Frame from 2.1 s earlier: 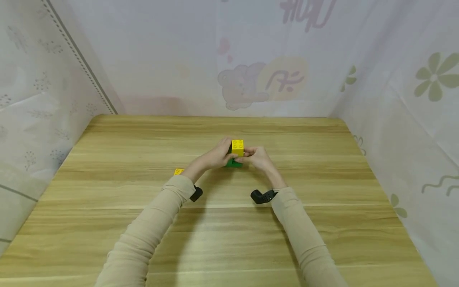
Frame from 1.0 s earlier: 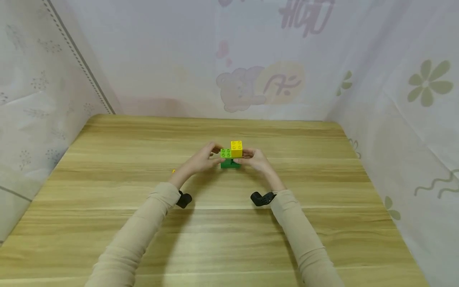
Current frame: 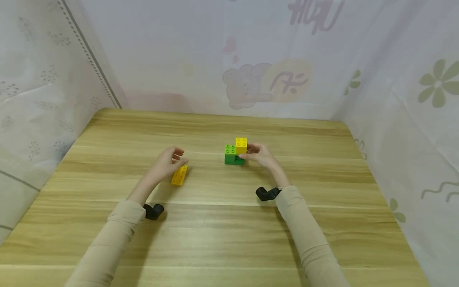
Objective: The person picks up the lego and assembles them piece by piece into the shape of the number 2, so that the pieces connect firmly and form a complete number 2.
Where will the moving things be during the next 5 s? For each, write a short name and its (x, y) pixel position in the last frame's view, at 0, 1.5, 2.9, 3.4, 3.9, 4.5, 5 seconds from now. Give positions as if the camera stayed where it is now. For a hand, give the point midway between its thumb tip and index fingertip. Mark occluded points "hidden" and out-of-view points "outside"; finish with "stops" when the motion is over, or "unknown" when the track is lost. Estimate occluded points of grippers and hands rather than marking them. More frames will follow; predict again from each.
flat yellow lego plate: (179, 175) (188, 166) (222, 133) (236, 132) (242, 136) (241, 139) (241, 140)
left hand: (179, 156) (176, 170) (211, 134) (226, 133) (232, 137) (231, 141) (231, 141)

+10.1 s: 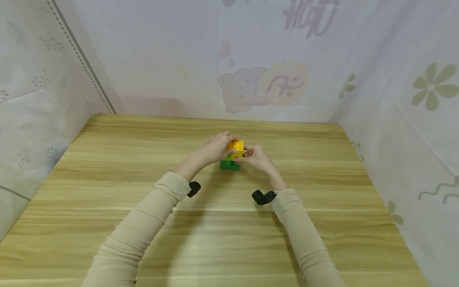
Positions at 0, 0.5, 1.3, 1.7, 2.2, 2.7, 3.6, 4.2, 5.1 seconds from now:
left hand: (232, 147) (224, 151) (219, 160) (219, 160) (219, 164) (216, 164) (216, 163) (216, 159) (216, 152)

